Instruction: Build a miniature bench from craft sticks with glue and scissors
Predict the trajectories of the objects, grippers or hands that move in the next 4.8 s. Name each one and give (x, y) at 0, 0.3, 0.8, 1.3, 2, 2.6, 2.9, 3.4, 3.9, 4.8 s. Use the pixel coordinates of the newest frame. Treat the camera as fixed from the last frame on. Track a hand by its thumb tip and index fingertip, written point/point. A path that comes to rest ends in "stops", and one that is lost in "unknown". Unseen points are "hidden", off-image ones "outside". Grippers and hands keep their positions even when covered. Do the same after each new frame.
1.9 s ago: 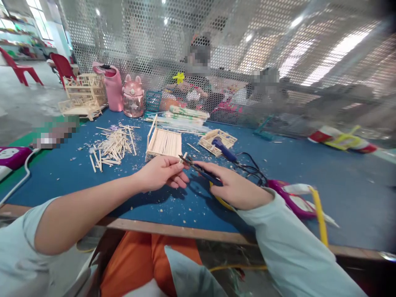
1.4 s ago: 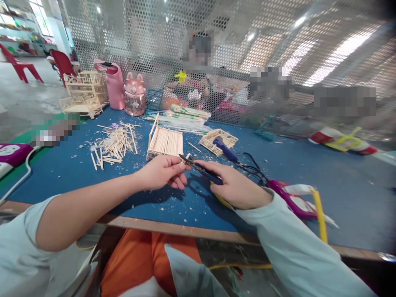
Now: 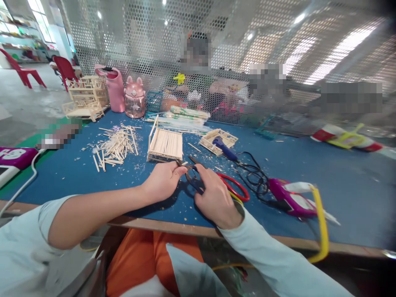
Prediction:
blue-handled cutting pliers: (194, 177) (196, 178) (217, 171) (226, 172) stops
small bunch of short wooden sticks: (183, 165) (186, 165) (183, 165) (181, 165) (183, 159) (182, 159) (185, 155) (184, 156) (184, 157) (180, 159)
left hand: (184, 166)/(180, 178) (187, 167)/(179, 180) (187, 167)/(180, 180) (188, 168)/(190, 170) (180, 150)/(184, 156) (184, 160)/(183, 167) (185, 156)/(182, 162) (181, 157)/(183, 164) (182, 157)/(184, 165) (183, 161)/(185, 159)
right hand: (202, 187)/(194, 164) (202, 187)/(193, 164) (224, 181)/(208, 165) (228, 161)/(229, 155) (188, 153)/(185, 160) (184, 156)/(181, 159) (191, 155)/(186, 150) (186, 157)/(183, 158) (187, 155)/(185, 158) (180, 164)/(177, 156)

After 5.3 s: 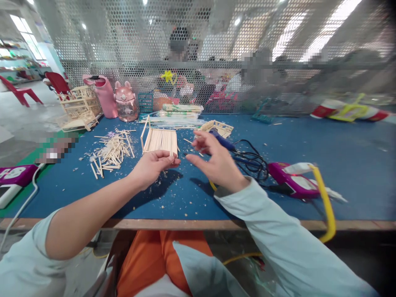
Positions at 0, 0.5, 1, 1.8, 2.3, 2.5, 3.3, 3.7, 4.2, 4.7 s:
scissors with red and yellow handles: (210, 173) (210, 173) (210, 173) (212, 179) (203, 171) (202, 170) (201, 170) (203, 172) (199, 168) (200, 168)
small bunch of short wooden sticks: (171, 155) (174, 157) (175, 158) (176, 157) hidden hidden hidden (181, 164) hidden hidden
left hand: (176, 157)/(177, 157) (176, 159)/(178, 159) (179, 160)/(180, 162) (180, 159)/(180, 162) (181, 169)/(187, 168) (180, 170)/(188, 169) (177, 167)/(189, 165) (182, 166)/(185, 171) (179, 167)/(185, 166) (180, 170)/(187, 167)
right hand: (187, 155)/(190, 135) (215, 176)/(213, 172) (224, 171)/(221, 168) (218, 199)/(211, 178) (195, 187)/(197, 165) (194, 186)/(193, 163) (200, 179)/(191, 166) (202, 178)/(193, 173) (195, 180)/(191, 163) (198, 177)/(192, 164)

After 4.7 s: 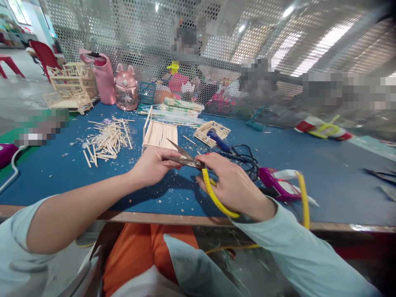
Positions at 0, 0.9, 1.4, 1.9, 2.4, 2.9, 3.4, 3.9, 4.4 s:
scissors with red and yellow handles: (202, 166) (202, 166) (207, 159) (201, 142) (201, 148) (206, 149) (197, 153) (203, 150) (202, 152)
small bunch of short wooden sticks: hidden hidden (183, 155) (181, 159) (187, 161) (179, 149) (179, 156) (180, 159) (181, 161)
left hand: (183, 165)/(190, 164) (178, 166)/(189, 163) (185, 159)/(187, 160) (186, 161)/(180, 138) (184, 163)/(193, 157) (184, 151)/(179, 154) (185, 162)/(180, 164) (185, 165)/(182, 169) (182, 167)/(184, 170)
right hand: (200, 175)/(193, 161) (201, 179)/(193, 161) (193, 169)/(191, 159) (183, 153)/(187, 142) (189, 155)/(188, 145) (185, 156)/(193, 145) (176, 169)/(184, 151) (183, 160)/(191, 146) (183, 162)/(190, 147)

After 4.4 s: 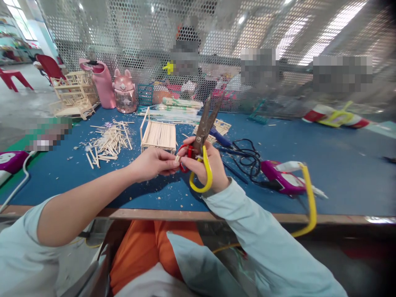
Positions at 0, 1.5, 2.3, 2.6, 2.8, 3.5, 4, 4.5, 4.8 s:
scissors with red and yellow handles: (198, 148) (193, 150) (191, 154) (191, 155) (190, 155) (191, 157) (189, 153) stops
left hand: (180, 164)/(181, 167) (180, 159)/(179, 164) (177, 154)/(180, 153) (175, 156)/(181, 154) (174, 157)/(180, 154) (175, 156)/(178, 156) (172, 155)/(180, 151) (171, 155)/(181, 152) (173, 156)/(183, 153)
right hand: (179, 158)/(185, 144) (177, 158)/(181, 144) (182, 173)/(181, 151) (182, 174)/(180, 152) (181, 171)/(180, 154) (181, 166)/(184, 160) (179, 173)/(180, 149) (177, 173)/(180, 150) (179, 176)/(178, 151)

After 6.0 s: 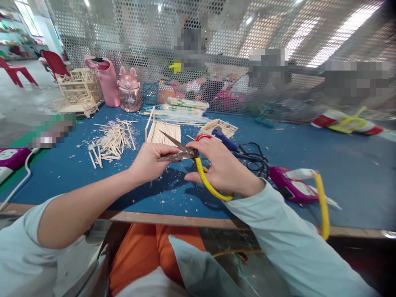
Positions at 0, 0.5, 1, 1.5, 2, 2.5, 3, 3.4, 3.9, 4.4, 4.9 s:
scissors with red and yellow handles: (195, 153) (194, 153) (193, 156) (192, 158) (200, 152) (205, 151) (206, 150) (202, 153) (199, 155) (211, 138) (195, 151)
small bunch of short wooden sticks: hidden hidden hidden hidden (182, 151) (179, 149) (175, 145) (179, 149) stops
left hand: (180, 158)/(187, 154) (180, 156)/(184, 158) (178, 159)/(186, 159) (176, 161)/(186, 157) (183, 152)/(185, 154) (180, 152)/(181, 152) (178, 145)/(178, 150) (178, 150)/(180, 154) (173, 154)/(181, 154) (186, 154)/(184, 159) (186, 154)/(183, 147)
right hand: (183, 178)/(184, 148) (185, 178)/(184, 149) (183, 177)/(183, 153) (181, 174)/(182, 156) (188, 158)/(187, 153) (198, 157)/(192, 148) (200, 157)/(196, 148) (197, 162)/(192, 151) (194, 164)/(188, 152) (192, 150)/(193, 136) (175, 162)/(183, 136)

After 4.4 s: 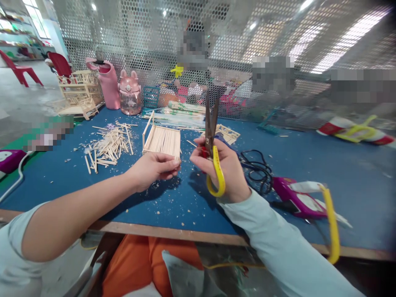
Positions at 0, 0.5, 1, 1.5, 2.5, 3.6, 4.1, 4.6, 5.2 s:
scissors with red and yellow handles: (210, 147) (192, 160) (193, 162) (194, 164) (200, 155) (208, 154) (201, 164) stops
small bunch of short wooden sticks: (178, 160) (178, 159) (178, 160) (179, 164) (177, 162) (176, 163) (178, 164) (178, 168) (178, 170)
left hand: (183, 162)/(181, 167) (183, 162)/(182, 154) (184, 162)/(181, 152) (182, 166)/(176, 149) (181, 158)/(173, 151) (181, 159)/(173, 141) (184, 163)/(175, 145) (184, 166)/(175, 146) (187, 170)/(175, 145)
right hand: (190, 158)/(192, 143) (171, 171)/(181, 143) (173, 175)/(182, 148) (175, 177)/(185, 147) (181, 165)/(187, 151) (207, 163)/(205, 158) (177, 180)/(177, 155) (176, 175)/(178, 164) (173, 178)/(174, 165)

